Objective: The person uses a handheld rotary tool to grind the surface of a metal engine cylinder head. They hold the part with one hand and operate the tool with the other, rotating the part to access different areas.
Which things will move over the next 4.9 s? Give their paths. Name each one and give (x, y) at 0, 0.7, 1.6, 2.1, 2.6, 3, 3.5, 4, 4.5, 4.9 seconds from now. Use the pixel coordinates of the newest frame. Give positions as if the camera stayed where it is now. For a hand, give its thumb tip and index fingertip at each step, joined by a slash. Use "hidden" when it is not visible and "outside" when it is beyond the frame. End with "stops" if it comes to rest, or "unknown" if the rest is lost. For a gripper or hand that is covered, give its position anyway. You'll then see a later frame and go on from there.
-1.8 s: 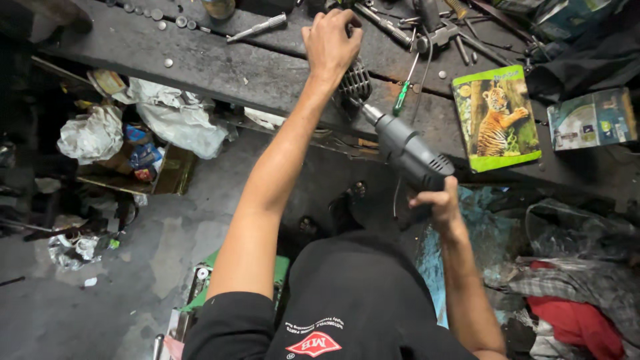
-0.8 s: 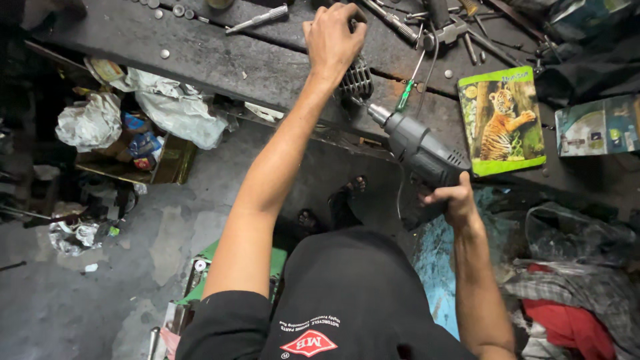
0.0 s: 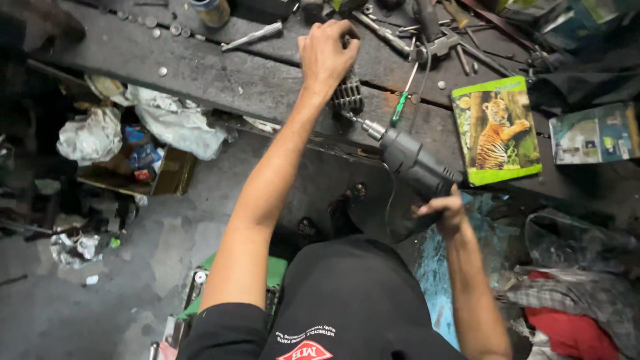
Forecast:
gray corded electric drill: (415, 163) (401, 168) (375, 171) (370, 173) (375, 168) (376, 154) (404, 115) (423, 205) (454, 168) (452, 169)
finned metal cylinder head: (345, 86) (345, 85) (344, 78) (339, 76) (348, 77) (353, 80) (349, 78) (331, 83) (325, 99) (315, 91)
left hand: (354, 40)/(352, 35) (354, 39)/(350, 35) (351, 30)/(348, 25) (351, 23)/(346, 16) (344, 24)/(342, 22) (353, 28)/(349, 22) (352, 24)/(347, 16) (317, 104)/(326, 41) (303, 120)/(300, 75) (290, 80)/(270, 86)
right hand: (431, 208)/(421, 187) (404, 209)/(397, 203) (359, 191)/(379, 161) (360, 186)/(385, 152) (380, 202)/(398, 160) (413, 200)/(403, 132) (440, 146)/(423, 112) (436, 246)/(438, 216) (456, 216)/(466, 188) (452, 212)/(455, 188)

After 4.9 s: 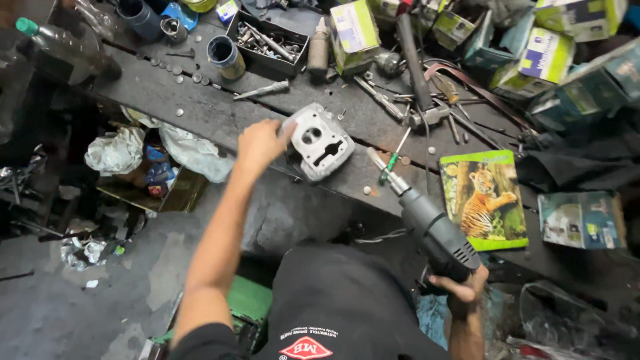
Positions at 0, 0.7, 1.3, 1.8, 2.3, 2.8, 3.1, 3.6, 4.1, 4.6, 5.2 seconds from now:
gray corded electric drill: (438, 233) (412, 232) (441, 222) (353, 113) (317, 203) (389, 229) (405, 210) (356, 221) (413, 280) (352, 290) (337, 271)
finned metal cylinder head: (318, 141) (340, 149) (356, 154) (352, 153) (353, 142) (347, 146) (346, 149) (342, 145) (342, 166) (348, 171) (339, 164)
left hand: (294, 130)/(277, 132) (336, 194)/(327, 171) (323, 178)/(345, 122) (323, 179)/(342, 121) (322, 171)/(334, 113) (328, 182)/(317, 128) (327, 186)/(319, 134) (328, 183)/(314, 135) (324, 223)/(323, 192) (354, 144)/(347, 142) (348, 146)/(341, 142)
right hand: (434, 277)/(440, 252) (411, 279)/(419, 252) (457, 272)/(459, 245) (379, 116)/(374, 96) (315, 257)/(343, 192) (376, 278)/(390, 253) (407, 260)/(413, 233) (358, 271)/(377, 214) (379, 314)/(396, 300) (334, 324)/(365, 299) (321, 298)/(353, 279)

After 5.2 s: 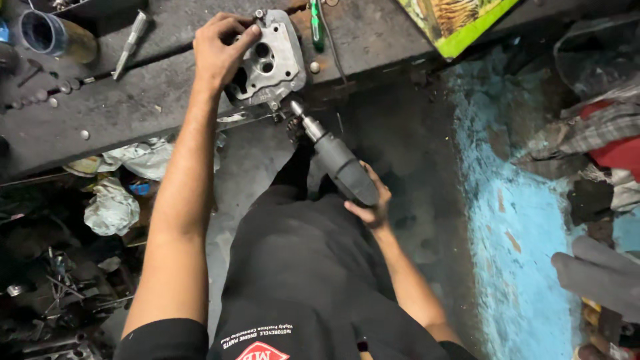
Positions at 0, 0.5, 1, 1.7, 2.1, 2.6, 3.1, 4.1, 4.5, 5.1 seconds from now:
gray corded electric drill: (344, 168) (373, 118) (360, 127) (317, 157) (336, 147) (320, 148) (383, 85) (336, 84) (397, 95) outside
finned metal cylinder head: (266, 60) (270, 57) (275, 52) (277, 45) (275, 45) (275, 45) (276, 46) (289, 55) (287, 51) (285, 44)
left hand: (256, 31)/(248, 34) (269, 34)/(247, 31) (272, 28)/(246, 29) (274, 21)/(249, 22) (271, 21)/(249, 23) (269, 19)/(247, 24) (234, 3)/outside (237, 11)/(234, 11) (278, 77)/(244, 52) (279, 96)/(240, 46)
right hand: (346, 201)/(364, 165) (400, 162)/(384, 132) (402, 163)/(379, 103) (352, 206)/(340, 135) (344, 181)/(353, 130) (356, 197)/(345, 124) (407, 150)/(407, 97) (368, 125)/(357, 51) (406, 152)/(414, 126) outside

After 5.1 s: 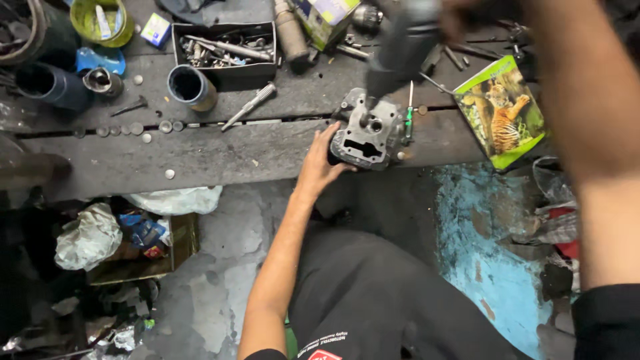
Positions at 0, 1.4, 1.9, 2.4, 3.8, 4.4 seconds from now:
gray corded electric drill: (405, 45) (444, 229) (395, 232) (399, 223) (376, 222) (378, 224)
finned metal cylinder head: (368, 130) (375, 133) (339, 127) stops
left hand: (353, 169)/(336, 125) (399, 103)/(396, 91) (317, 107)/(309, 106) (316, 103)/(311, 101) (321, 100)/(315, 100) (324, 101)/(317, 100)
right hand: (464, 77)/(450, 63) (438, 270)/(447, 250) (393, 263)/(412, 227) (392, 251)/(393, 237) (360, 231)/(368, 218) (363, 234)/(375, 209)

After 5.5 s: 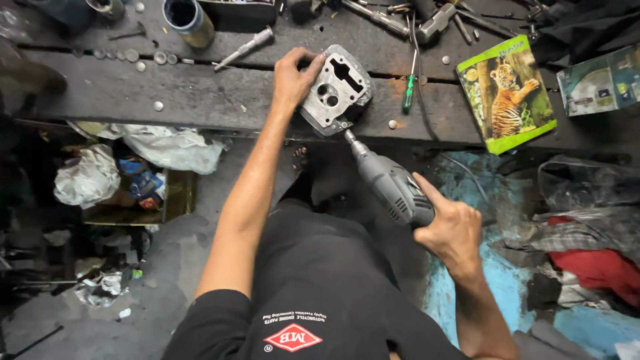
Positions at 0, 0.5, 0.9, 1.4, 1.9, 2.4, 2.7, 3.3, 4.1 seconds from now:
gray corded electric drill: (392, 188) (374, 185) (359, 196) (379, 178) (360, 179) (367, 188) (382, 177) (368, 180) (370, 179)
finned metal cylinder head: (336, 90) (328, 88) (328, 87) (327, 87) (329, 85) (327, 83) (324, 87) (315, 91) (315, 91)
left hand: (323, 55)/(317, 55) (308, 57)/(300, 59) (302, 58)/(296, 62) (321, 52)/(315, 53) (318, 50)/(312, 52) (303, 58)/(297, 64) (313, 51)/(309, 55) (296, 57)/(292, 63) (296, 60)/(292, 64)
right hand: (425, 226)/(418, 173) (356, 208)/(364, 191) (355, 212)/(377, 185) (366, 207)/(363, 195) (338, 201)/(340, 189) (357, 208)/(373, 185) (376, 208)/(372, 203) (354, 208)/(354, 198) (350, 198)/(359, 180)

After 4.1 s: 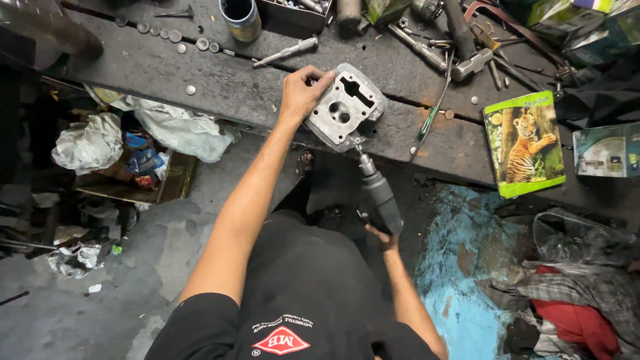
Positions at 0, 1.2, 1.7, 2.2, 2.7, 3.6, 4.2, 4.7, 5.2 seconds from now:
gray corded electric drill: (381, 200) (468, 198) (373, 126) (420, 153) (462, 167) (359, 166) (465, 221) (458, 217) (432, 194)
finned metal cylinder head: (346, 106) (348, 111) (347, 116) (360, 115) (365, 116) (360, 118) (359, 107) (339, 83) (364, 108)
left hand: (334, 73)/(329, 76) (321, 102)/(314, 98) (334, 161)/(313, 112) (327, 151)/(321, 107) (339, 159)/(330, 107) (329, 158)/(324, 109) (344, 143)/(333, 87) (343, 69)/(317, 60) (372, 73)/(361, 72)
right hand: (358, 215)/(369, 199) (454, 241)/(480, 211) (395, 163)/(392, 127) (430, 187)/(444, 148) (485, 209)/(479, 177) (384, 200)/(366, 140) (443, 266)/(460, 248) (437, 258)/(445, 245) (431, 238)/(457, 197)

